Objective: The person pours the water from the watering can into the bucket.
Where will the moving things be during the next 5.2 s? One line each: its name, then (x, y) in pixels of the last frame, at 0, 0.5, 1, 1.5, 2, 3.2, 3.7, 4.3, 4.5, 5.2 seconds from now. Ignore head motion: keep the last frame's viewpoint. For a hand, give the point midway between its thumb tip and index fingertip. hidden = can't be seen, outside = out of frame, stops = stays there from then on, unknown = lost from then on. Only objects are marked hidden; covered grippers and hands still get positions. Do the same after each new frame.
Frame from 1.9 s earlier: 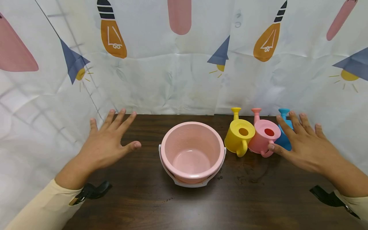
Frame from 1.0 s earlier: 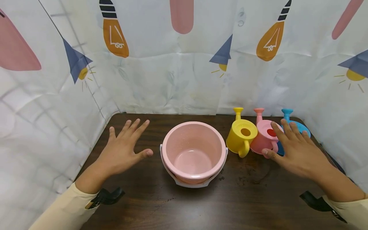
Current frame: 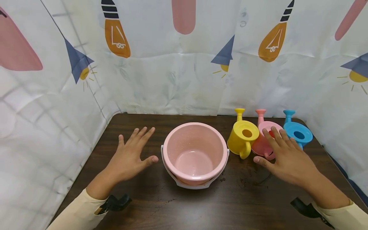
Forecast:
left hand: (150, 144) (154, 145) (160, 146) (164, 148) stops
right hand: (257, 144) (252, 147) (249, 148) (247, 148) (244, 150) (242, 153) (242, 154) (248, 155) (250, 155) (253, 151)

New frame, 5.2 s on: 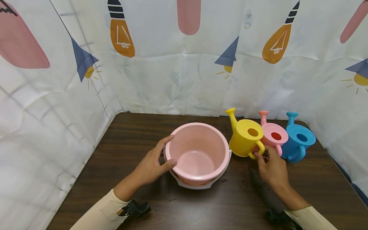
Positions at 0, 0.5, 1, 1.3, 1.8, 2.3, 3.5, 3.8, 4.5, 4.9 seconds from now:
yellow watering can: (247, 137) (248, 135) (252, 133) (254, 131) (254, 132) (253, 136) (247, 138) (245, 138) (242, 137) (242, 137)
right hand: (255, 152) (262, 148) (270, 144) (274, 141) (278, 137) (277, 137) (271, 133) (268, 132) (264, 129) (263, 127)

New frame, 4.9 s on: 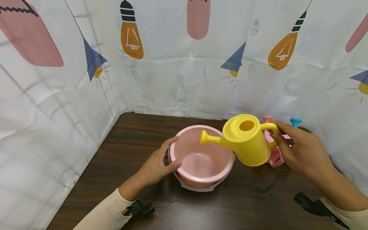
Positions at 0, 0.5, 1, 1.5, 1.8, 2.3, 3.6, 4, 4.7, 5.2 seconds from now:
right hand: (268, 131) (265, 128) stops

